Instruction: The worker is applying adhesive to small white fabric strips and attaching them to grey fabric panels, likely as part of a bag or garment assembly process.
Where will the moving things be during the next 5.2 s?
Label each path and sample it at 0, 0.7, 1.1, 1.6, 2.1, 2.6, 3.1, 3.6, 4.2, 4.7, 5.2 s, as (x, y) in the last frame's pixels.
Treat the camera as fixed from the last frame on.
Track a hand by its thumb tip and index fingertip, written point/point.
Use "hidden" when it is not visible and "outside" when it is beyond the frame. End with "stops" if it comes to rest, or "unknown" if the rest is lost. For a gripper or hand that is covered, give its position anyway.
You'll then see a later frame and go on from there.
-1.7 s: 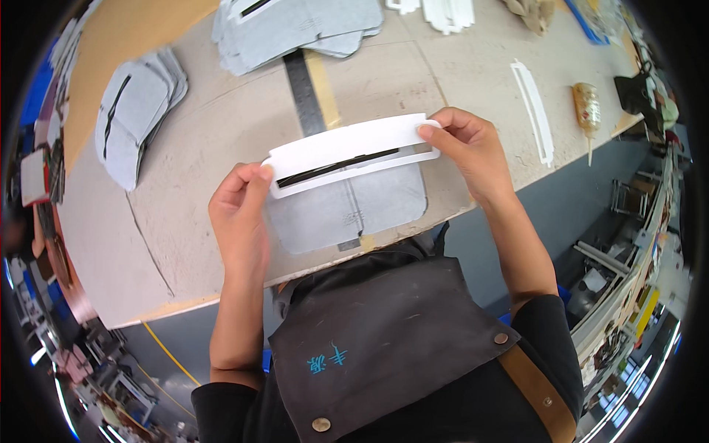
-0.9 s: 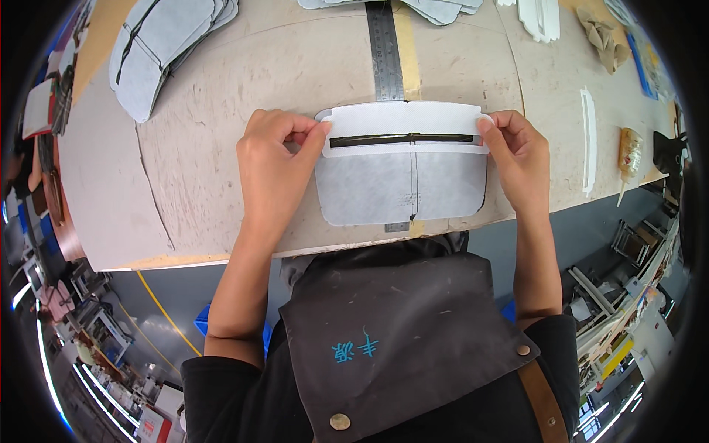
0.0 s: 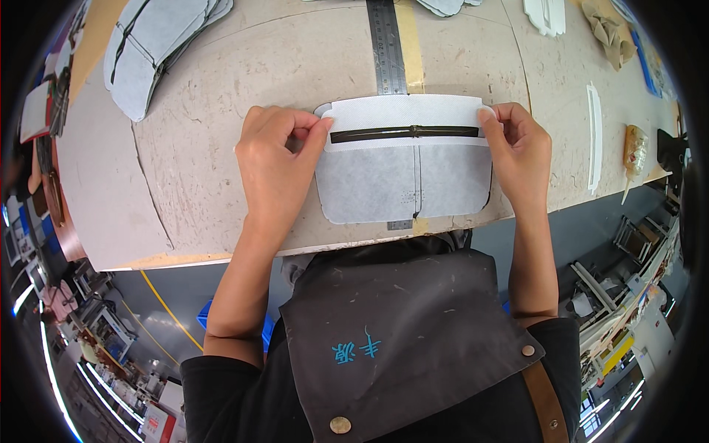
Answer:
left hand: (325, 124)/(314, 131) (326, 125)/(315, 131) (317, 126)/(306, 130) (315, 122)/(304, 129) (314, 123)/(304, 129) (315, 124)/(305, 130) (305, 139)/(299, 127) (317, 176)/(323, 149) (386, 156)/(397, 138) (416, 151)/(420, 141) (356, 158)/(358, 143)
right hand: (482, 112)/(485, 120) (486, 117)/(488, 121) (480, 122)/(488, 124) (476, 116)/(486, 120) (474, 120)/(484, 125) (490, 160)/(478, 129) (491, 173)/(487, 136) (489, 170)/(488, 142) (477, 149)/(482, 128) (469, 164)/(462, 143) (471, 159)/(469, 137)

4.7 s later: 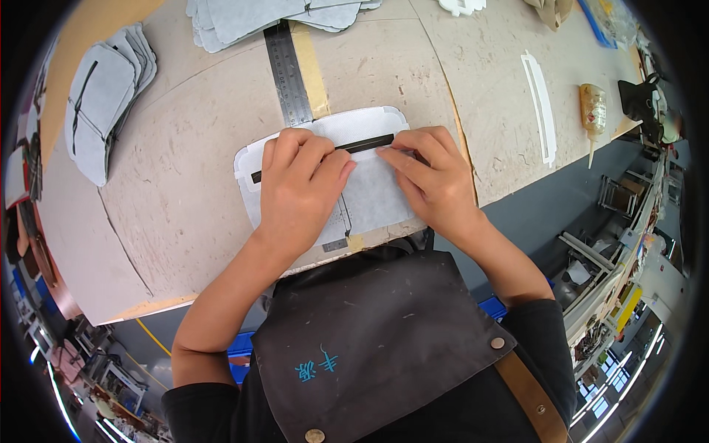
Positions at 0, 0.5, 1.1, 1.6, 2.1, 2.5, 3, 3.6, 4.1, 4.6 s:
white slotted fabric strip: (329, 133) (320, 139) (323, 139) (321, 139) (320, 140) (333, 137) (343, 141) (332, 141) (340, 138) (342, 139)
grey fabric panel with slit: (346, 183) (346, 183) (346, 183) (346, 183) (328, 183) (335, 186) (337, 187) (330, 186) stops
left hand: (345, 170)/(343, 160) (288, 189)/(283, 176) (284, 195)/(285, 178) (269, 213)/(276, 189) (246, 185)/(246, 166) (320, 154)/(317, 123) (330, 151)/(321, 142) (346, 134)/(334, 125) (351, 117)/(331, 123) (348, 119)/(331, 122)
right hand: (402, 170)/(387, 152) (401, 165)/(390, 144) (369, 197)/(339, 173) (404, 191)/(388, 156) (409, 186)/(399, 125) (360, 152)/(338, 109) (353, 160)/(342, 124) (391, 168)/(385, 146) (386, 171)/(379, 149) (385, 171)/(375, 146)

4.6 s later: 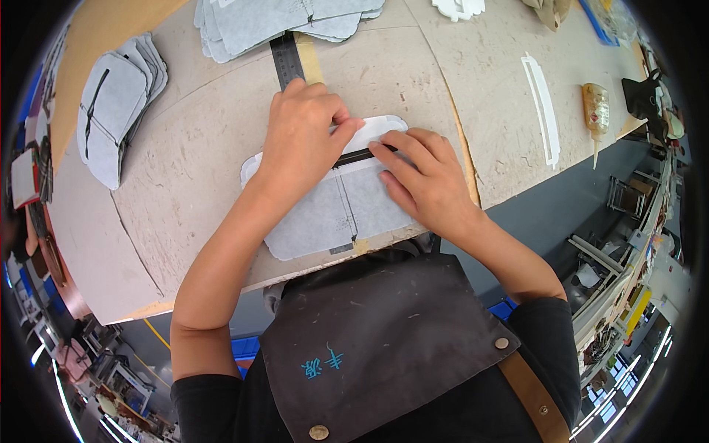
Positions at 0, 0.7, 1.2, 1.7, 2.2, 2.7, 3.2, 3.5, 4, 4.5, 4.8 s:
white slotted fabric strip: (348, 145) (329, 151) (331, 148) (332, 148) (328, 150) (324, 149) (330, 145) (331, 144) (331, 147) (329, 146) (333, 140)
left hand: (354, 125)/(338, 129) (330, 134)/(314, 130) (335, 131)/(321, 130) (333, 129)/(318, 127) (332, 134)/(319, 128) (270, 169)/(266, 163) (345, 203)/(340, 141) (343, 214)/(325, 144) (274, 237)/(270, 187) (262, 218)/(259, 196) (310, 164)/(308, 147)
right hand: (390, 176)/(379, 151) (392, 175)/(377, 151) (394, 173)/(384, 138) (389, 172)/(379, 139) (359, 185)/(338, 165) (357, 183)/(335, 159) (354, 180)/(344, 142) (364, 190)/(350, 140) (399, 192)/(393, 137) (415, 193)/(404, 146) (408, 189)/(408, 147)

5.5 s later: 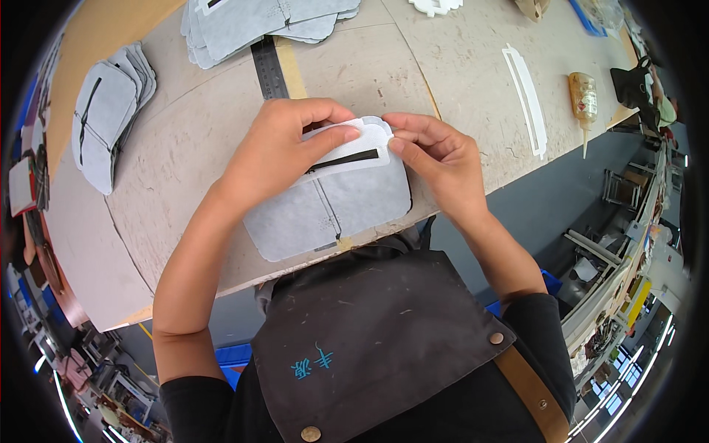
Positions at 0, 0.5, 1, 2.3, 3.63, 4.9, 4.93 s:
white slotted fabric strip: (332, 148) (337, 149) (336, 154) (316, 156) (304, 152) stops
left hand: (351, 134)/(350, 132) (371, 146)/(357, 144) (371, 140)/(349, 149) (361, 131)/(344, 139) (267, 251)/(252, 198) (314, 235)/(311, 192) (314, 235)/(310, 192)
right hand: (391, 143)/(382, 119) (382, 152)/(374, 122) (371, 158)/(368, 121) (382, 146)/(373, 122) (396, 176)/(381, 147) (334, 193)/(315, 142) (334, 193)/(315, 143)

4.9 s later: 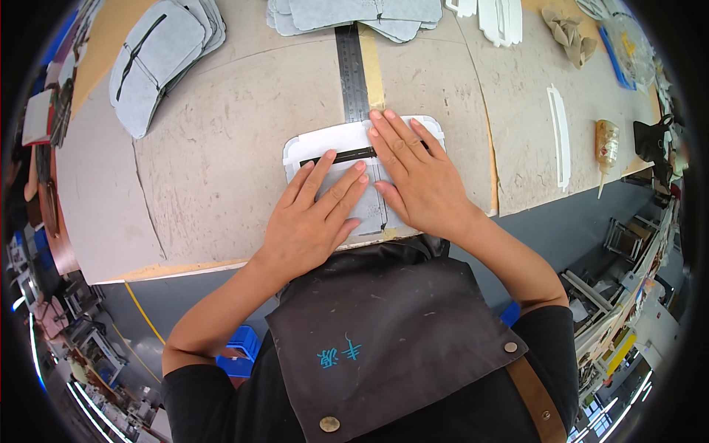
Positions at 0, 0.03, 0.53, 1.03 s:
white slotted fabric strip: (357, 138) (357, 138) (366, 132) (386, 141)
left hand: (351, 222)/(360, 179) (351, 222)/(359, 178) (353, 174)/(356, 124) (356, 166)/(357, 133)
right hand: (380, 184)/(375, 132) (380, 185)/(375, 133) (381, 173)/(375, 129) (416, 159)/(411, 107)

